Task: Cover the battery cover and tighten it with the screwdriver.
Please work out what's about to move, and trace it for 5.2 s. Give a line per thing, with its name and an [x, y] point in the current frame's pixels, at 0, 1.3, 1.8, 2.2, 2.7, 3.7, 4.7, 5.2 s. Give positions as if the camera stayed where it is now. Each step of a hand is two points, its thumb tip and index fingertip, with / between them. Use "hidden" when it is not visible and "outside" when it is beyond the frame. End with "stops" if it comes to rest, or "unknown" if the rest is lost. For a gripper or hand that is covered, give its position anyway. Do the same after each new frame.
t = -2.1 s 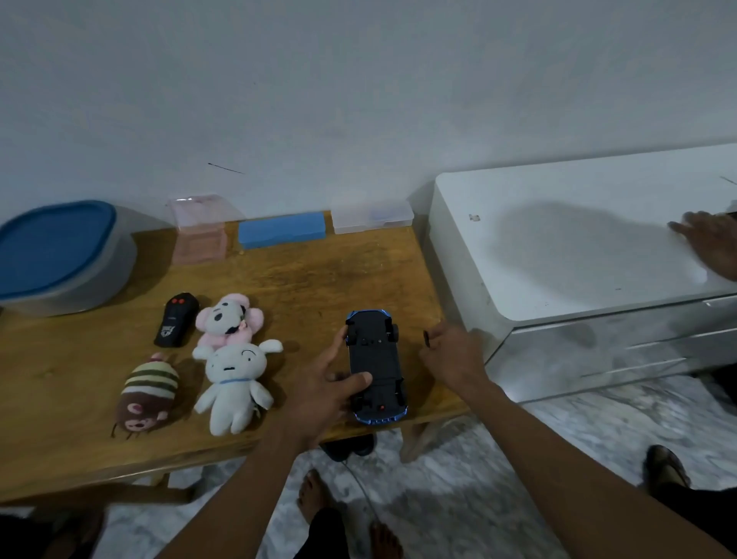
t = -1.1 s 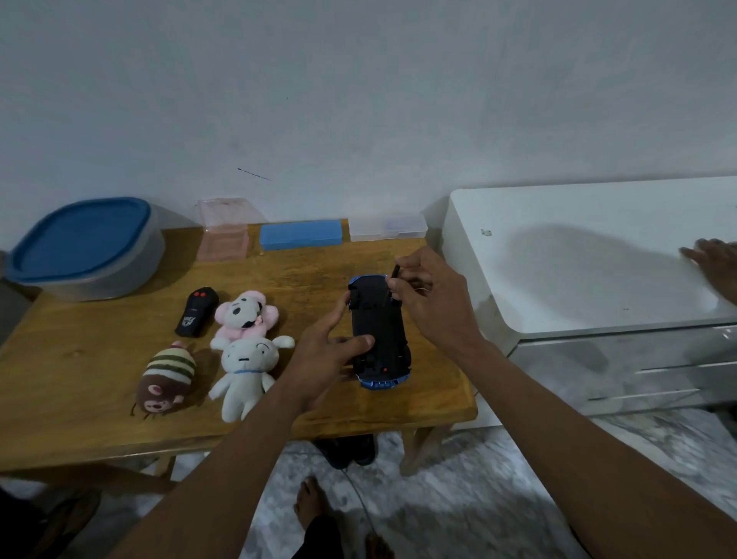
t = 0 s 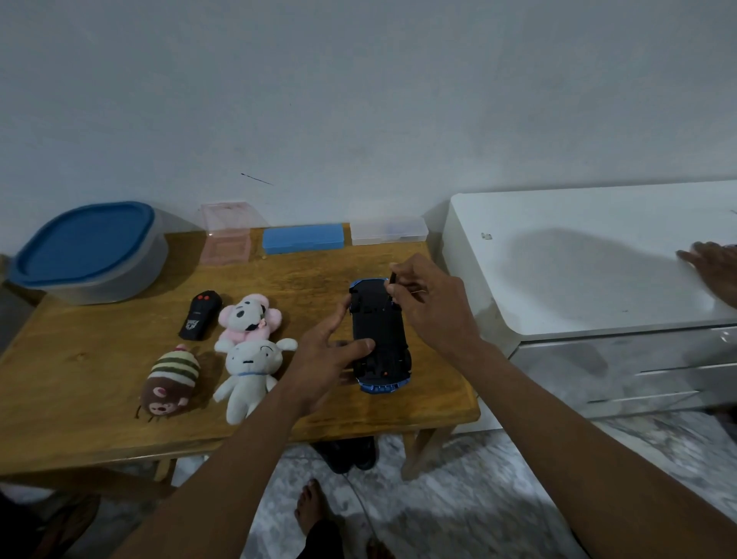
blue toy car: [379, 335] [384, 340] [378, 345] [375, 344] [375, 345] [375, 347] [369, 339] [361, 315]
small black screwdriver: [391, 281] hidden hidden hidden hidden hidden hidden [368, 249]
left hand: [372, 344]/[359, 293] [377, 348]/[363, 300] [370, 352]/[354, 304] [367, 351]/[350, 304] [367, 352]/[351, 304] [368, 354]/[352, 306] [361, 346]/[341, 301] [352, 321]/[336, 272]
right hand: [392, 280]/[393, 273] [392, 287]/[384, 262] [383, 300]/[375, 263] [380, 303]/[370, 266] [373, 289]/[368, 258] [381, 290]/[377, 261] [387, 281]/[384, 276] [368, 253]/[364, 235]

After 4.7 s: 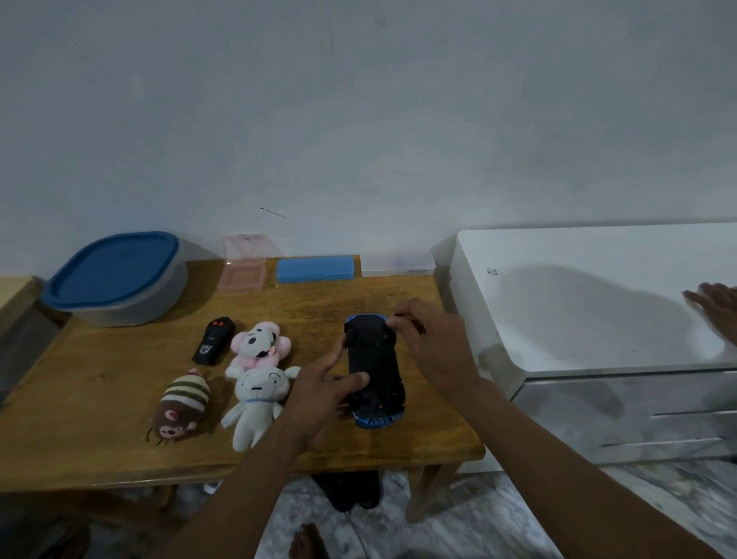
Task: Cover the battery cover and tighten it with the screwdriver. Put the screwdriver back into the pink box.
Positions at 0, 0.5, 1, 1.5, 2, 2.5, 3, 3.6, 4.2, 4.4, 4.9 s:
blue toy car: [374, 370] [368, 346] [346, 343] [357, 356] [369, 359] [373, 369] [371, 379] [372, 380] [356, 380] [356, 380] hidden
small black screwdriver: hidden [379, 284] [359, 282] [385, 304] [409, 299] [429, 312] [442, 335] [443, 342] [322, 272] [282, 259] [241, 259]
left hand: [367, 377]/[349, 331] [359, 352]/[345, 304] [334, 347]/[329, 298] [346, 362]/[336, 328] [362, 360]/[382, 351] [393, 362]/[393, 362] [396, 390]/[348, 375] [399, 378]/[337, 364] [273, 287]/[256, 258] [233, 268]/[225, 248] [203, 259]/[204, 236]
right hand: [392, 314]/[391, 309] [376, 287]/[372, 271] [345, 282]/[350, 277] [376, 294]/[386, 279] [407, 283]/[416, 273] [430, 297]/[437, 288] [442, 321]/[448, 311] [442, 329]/[440, 313] [318, 270]/[322, 268] [283, 255]/[280, 252] [248, 269]/[236, 262]

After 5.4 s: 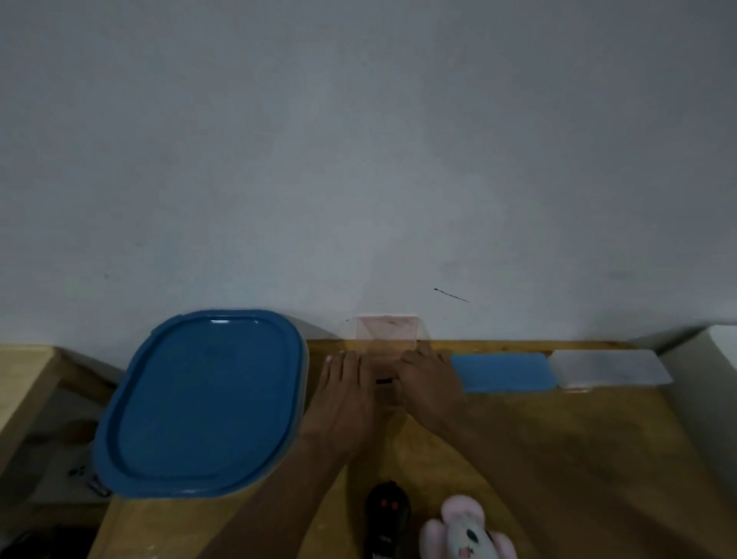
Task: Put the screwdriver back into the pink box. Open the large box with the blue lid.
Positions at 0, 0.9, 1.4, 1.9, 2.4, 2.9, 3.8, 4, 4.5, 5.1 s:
small pink box: [386, 375] [389, 378] [388, 380] [389, 383] [397, 387] [401, 400] stops
large blue lid: [201, 402] [201, 402] [201, 402] [201, 402] [201, 402] [201, 402] [232, 406] [240, 403] [246, 403] [236, 402]
left hand: [374, 388]/[371, 353] [367, 373]/[364, 363] [378, 395]/[365, 368] [359, 387]/[366, 380] [378, 405]/[374, 370] [311, 475]/[276, 402] [148, 410]/[133, 390] [161, 397]/[144, 382] [177, 402]/[142, 380] [155, 407]/[124, 383]
right hand: [387, 381]/[382, 363] [415, 348]/[412, 341] [422, 381]/[410, 367] [413, 387]/[401, 385] [422, 399]/[414, 370] [389, 467]/[409, 391] [273, 402]/[310, 384] [285, 389]/[314, 381] [299, 393]/[306, 400] [300, 398]/[300, 412]

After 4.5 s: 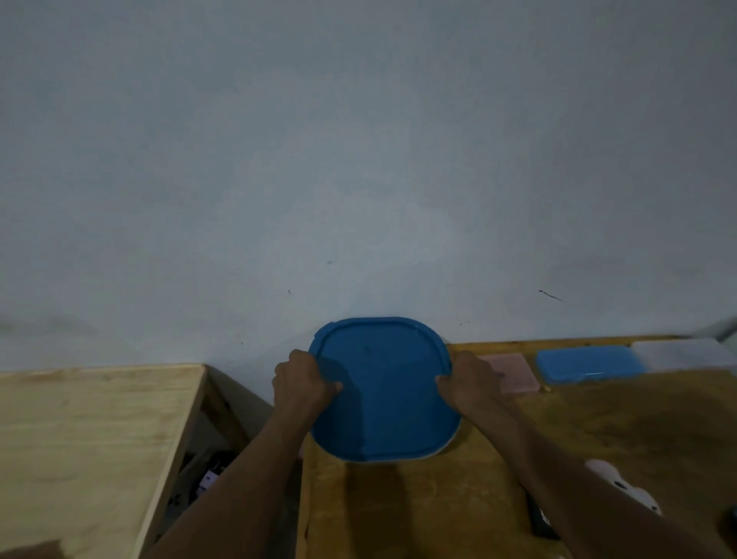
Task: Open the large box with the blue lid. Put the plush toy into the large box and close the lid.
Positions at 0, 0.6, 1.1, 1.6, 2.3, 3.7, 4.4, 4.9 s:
large blue lid: [383, 388] [382, 384] [409, 456] outside outside outside stops
black remote control: [540, 515] [540, 515] [540, 515] [540, 515] [540, 515] [554, 482] [535, 464] [457, 402]
pink plush toy: [622, 486] [622, 486] [622, 486] [622, 486] [622, 486] [614, 508] [601, 495] [560, 417]
left hand: [342, 384]/[309, 369] [341, 381]/[309, 367] [344, 498]/[330, 444] outside outside [598, 524]/[574, 464] [567, 497]/[549, 440] [481, 437]/[466, 376]
right hand: [439, 370]/[447, 375] [448, 370]/[449, 382] [499, 445]/[489, 422] outside outside [624, 524]/[602, 474] [605, 508]/[585, 462] [555, 427]/[542, 379]

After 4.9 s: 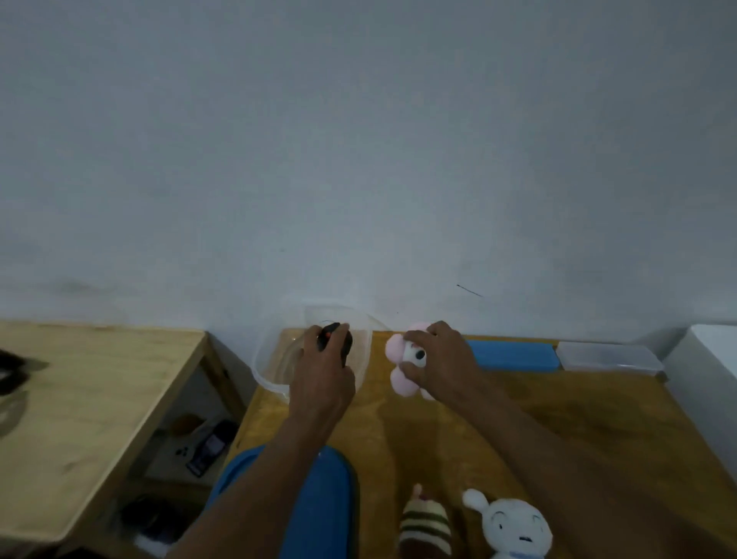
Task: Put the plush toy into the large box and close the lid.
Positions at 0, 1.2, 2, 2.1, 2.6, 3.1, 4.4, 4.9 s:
black remote control: [335, 342] [302, 328] [303, 335] stops
pink plush toy: [412, 362] [334, 344] stops
brown striped plush toy: [425, 529] [425, 529] [425, 529] [425, 529] [425, 529] [430, 516] [301, 365] [294, 344]
white plush dog: [515, 533] [515, 533] [515, 533] [515, 533] [515, 533] outside [370, 375] [316, 347]
left hand: [343, 365]/[339, 322] [317, 336]/[311, 317] [302, 328]/[305, 309] [304, 340]/[306, 322] [381, 405]/[378, 381] [456, 551]/[447, 493] [321, 401]/[311, 351] [295, 361]/[298, 325]
right hand: [399, 364]/[404, 333] [323, 345]/[330, 326] [337, 324]/[345, 314] [346, 330]/[357, 320] [425, 405]/[440, 382] [495, 552]/[499, 504] [358, 377]/[367, 332] [309, 346]/[320, 315]

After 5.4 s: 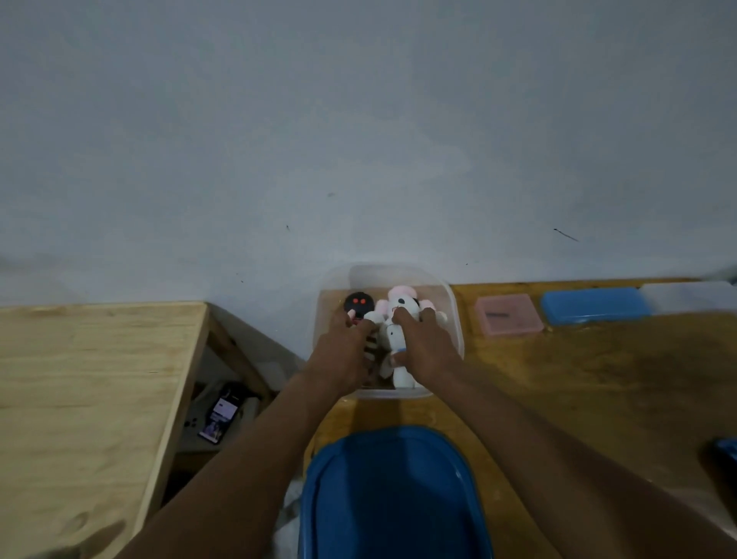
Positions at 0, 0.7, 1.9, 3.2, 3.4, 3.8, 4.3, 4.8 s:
large blue lid: [394, 507] [394, 507] [389, 528] [382, 334] [383, 331] stops
brown striped plush toy: [366, 346] [373, 351] [363, 381] hidden hidden hidden hidden hidden
white plush dog: [398, 349] [412, 361] [417, 381] hidden hidden hidden hidden hidden
left hand: [372, 362]/[377, 319] [385, 367]/[381, 334] outside/[305, 536] [321, 363]/[316, 343] [321, 352]/[319, 339] [315, 339]/[317, 329] [315, 335]/[316, 335] [363, 347]/[347, 281]
right hand: [394, 355]/[392, 315] [424, 361]/[428, 321] outside/[480, 556] [463, 344]/[454, 331] [457, 338]/[450, 320] [455, 329]/[450, 318] [454, 324]/[448, 314] [413, 342]/[426, 284]

